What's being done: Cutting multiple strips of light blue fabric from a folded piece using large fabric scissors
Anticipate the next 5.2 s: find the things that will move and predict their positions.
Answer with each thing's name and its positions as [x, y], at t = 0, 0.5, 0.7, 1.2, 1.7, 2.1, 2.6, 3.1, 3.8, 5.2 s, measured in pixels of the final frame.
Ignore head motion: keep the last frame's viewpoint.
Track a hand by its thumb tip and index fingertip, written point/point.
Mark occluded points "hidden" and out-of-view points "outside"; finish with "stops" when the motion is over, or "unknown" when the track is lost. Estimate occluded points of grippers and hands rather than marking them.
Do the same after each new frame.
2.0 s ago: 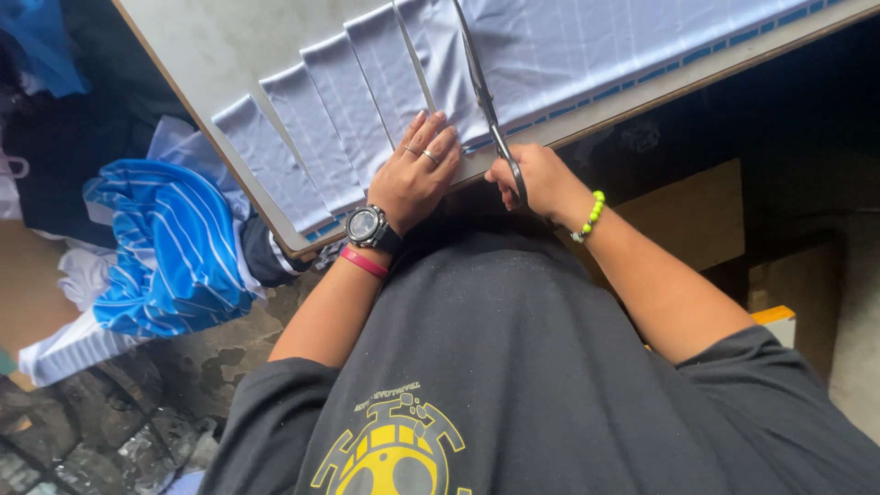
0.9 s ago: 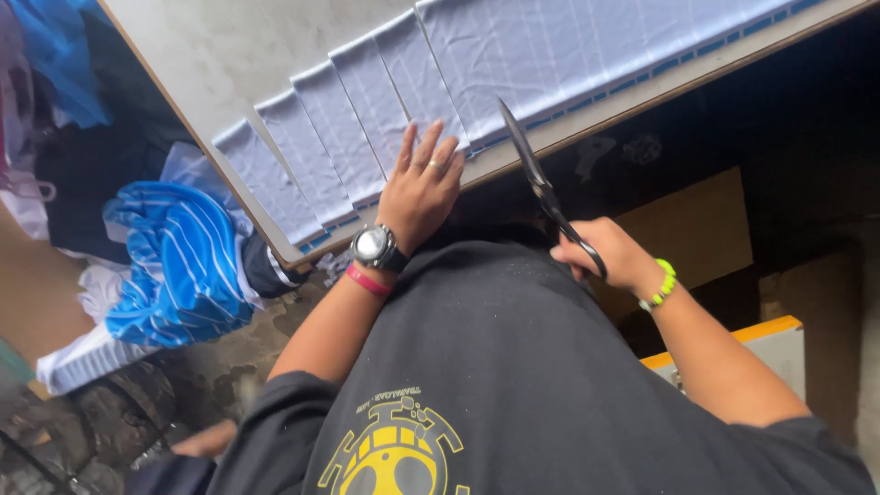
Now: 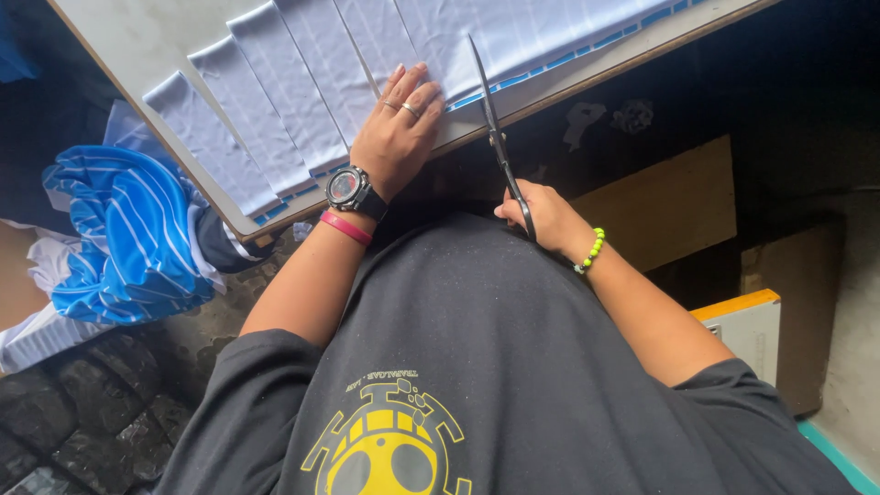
large black-handled fabric scissors: [496, 138] [496, 134] [490, 110] [483, 90] [475, 65] [472, 45] [465, 24] [545, 145] [543, 130] [530, 66]
left hand: [422, 105]/[443, 100] [429, 107]/[441, 102] [432, 106]/[441, 100] [429, 108]/[439, 105] [437, 107]/[438, 98] [437, 106]/[438, 95] [438, 107]/[441, 94] [454, 105]/[457, 93] [471, 84]/[486, 80] [485, 84]/[486, 75]
right hand: [501, 206]/[508, 216] [504, 204]/[519, 224] [494, 185]/[507, 199] [490, 166]/[503, 183] [484, 141]/[497, 163] [474, 118]/[490, 139] [468, 97]/[483, 120] [549, 213]/[567, 231] [547, 201]/[556, 214] [530, 142]/[544, 161]

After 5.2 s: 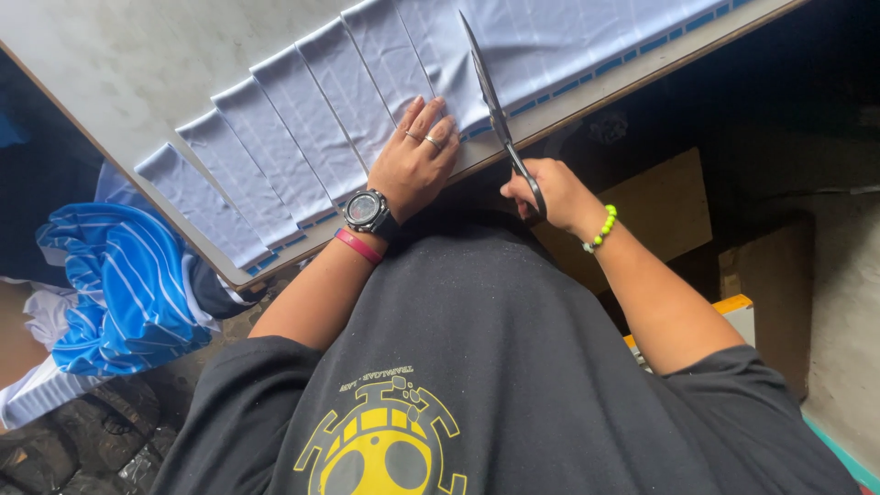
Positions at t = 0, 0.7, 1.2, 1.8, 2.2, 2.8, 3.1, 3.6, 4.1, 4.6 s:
large black-handled fabric scissors: [498, 120] [488, 87] [485, 80] [475, 58] [473, 55] [597, 158] [610, 182] [558, 151] [549, 135] [550, 125]
left hand: [457, 141]/[457, 132] [457, 139]/[458, 128] [455, 139]/[457, 130] [451, 135]/[452, 126] [447, 132]/[450, 125] [465, 142]/[468, 100] [500, 114]/[510, 107] stops
right hand: [503, 188]/[517, 204] [490, 152]/[507, 172] [489, 148]/[506, 168] [483, 131]/[497, 148] [478, 126]/[492, 142] [602, 218]/[626, 229] [621, 238]/[636, 252] [565, 217]/[575, 229] [551, 204]/[563, 213] [554, 196]/[567, 209]

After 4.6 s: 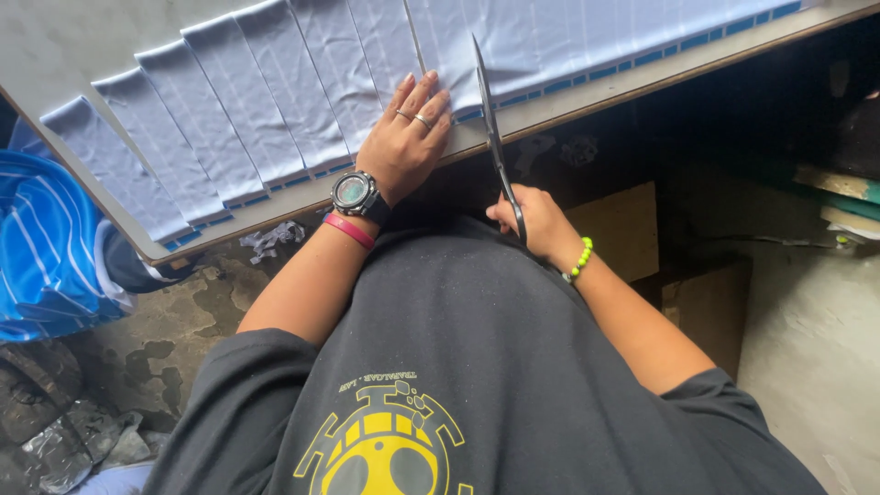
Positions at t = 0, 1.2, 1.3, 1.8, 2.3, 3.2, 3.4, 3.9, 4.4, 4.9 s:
large black-handled fabric scissors: [494, 139] [482, 81] [481, 78] [474, 45] [520, 99] [539, 148] [537, 140] [539, 135] [532, 99] [529, 68]
left hand: [442, 120]/[449, 115] [447, 119]/[447, 109] [447, 119]/[448, 109] [448, 118]/[447, 110] [446, 124]/[449, 114] [485, 102]/[496, 98] [485, 102]/[497, 97] [486, 100]/[497, 96] [487, 101]/[496, 99] [493, 102]/[496, 93]
right hand: [490, 210]/[501, 224] [480, 156]/[492, 177] [479, 154]/[490, 174] [472, 118]/[485, 143] [510, 172]/[527, 195] [536, 215]/[543, 226] [532, 208]/[540, 218] [534, 203]/[546, 223] [529, 172]/[541, 192] [526, 141]/[535, 163]

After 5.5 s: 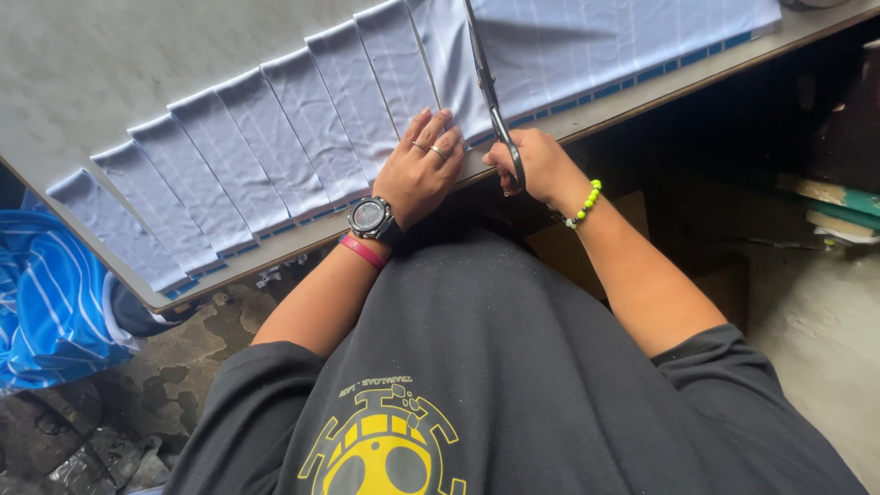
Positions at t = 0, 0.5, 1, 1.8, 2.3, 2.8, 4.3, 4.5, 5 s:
large black-handled fabric scissors: [488, 88] [484, 74] [511, 72] [639, 185] [636, 189] [565, 173] [547, 157] [544, 140] [542, 131]
left hand: [461, 149]/[462, 143] [459, 146]/[462, 137] [461, 152]/[462, 141] [506, 129]/[518, 121] [495, 124]/[514, 115] [496, 126]/[512, 118] stops
right hand: [487, 152]/[499, 174] [484, 140]/[496, 162] [501, 148]/[517, 167] [659, 241]/[686, 254] [640, 252]/[659, 265] [569, 236]/[575, 245] [545, 219]/[558, 237] [541, 207]/[554, 220] [539, 199]/[553, 214]

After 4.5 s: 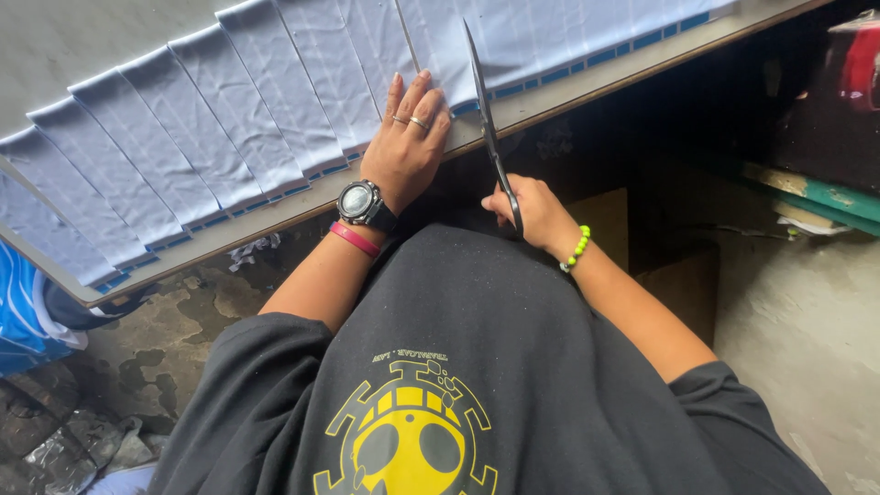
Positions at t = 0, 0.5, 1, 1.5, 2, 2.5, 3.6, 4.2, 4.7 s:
large black-handled fabric scissors: [488, 129] [484, 119] [476, 91] [469, 69] [464, 40] [489, 59] [534, 134] [533, 130] [528, 95]
left hand: [431, 117]/[447, 111] [431, 118]/[446, 110] [441, 118]/[443, 106] [442, 118]/[443, 106] [442, 119]/[443, 107] [444, 126]/[447, 112] [477, 91]/[494, 90] stops
right hand: [485, 200]/[499, 214] [482, 193]/[496, 208] [476, 166]/[489, 186] [469, 146]/[481, 168] [460, 121]/[477, 145] [484, 142]/[505, 170] [530, 203]/[542, 217] [534, 198]/[544, 218] [525, 170]/[537, 186]

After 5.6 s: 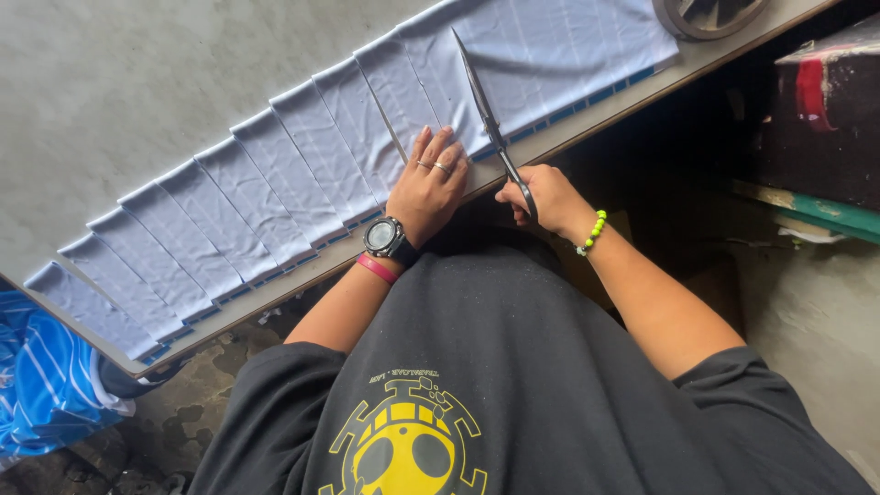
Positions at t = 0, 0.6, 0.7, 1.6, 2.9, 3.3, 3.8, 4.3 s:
large black-handled fabric scissors: [492, 131] [483, 97] [483, 96] [593, 208] [553, 168] [542, 137] [535, 110] [529, 88]
left hand: [464, 164]/[465, 155] [463, 164]/[463, 155] [464, 163]/[464, 156] [504, 148]/[510, 133] stops
right hand: [497, 192]/[513, 209] [486, 162]/[498, 180] [486, 163]/[501, 179] [594, 270]/[602, 279] [558, 228]/[572, 243] [548, 201]/[561, 216] [540, 176]/[550, 192] [532, 155]/[547, 173]

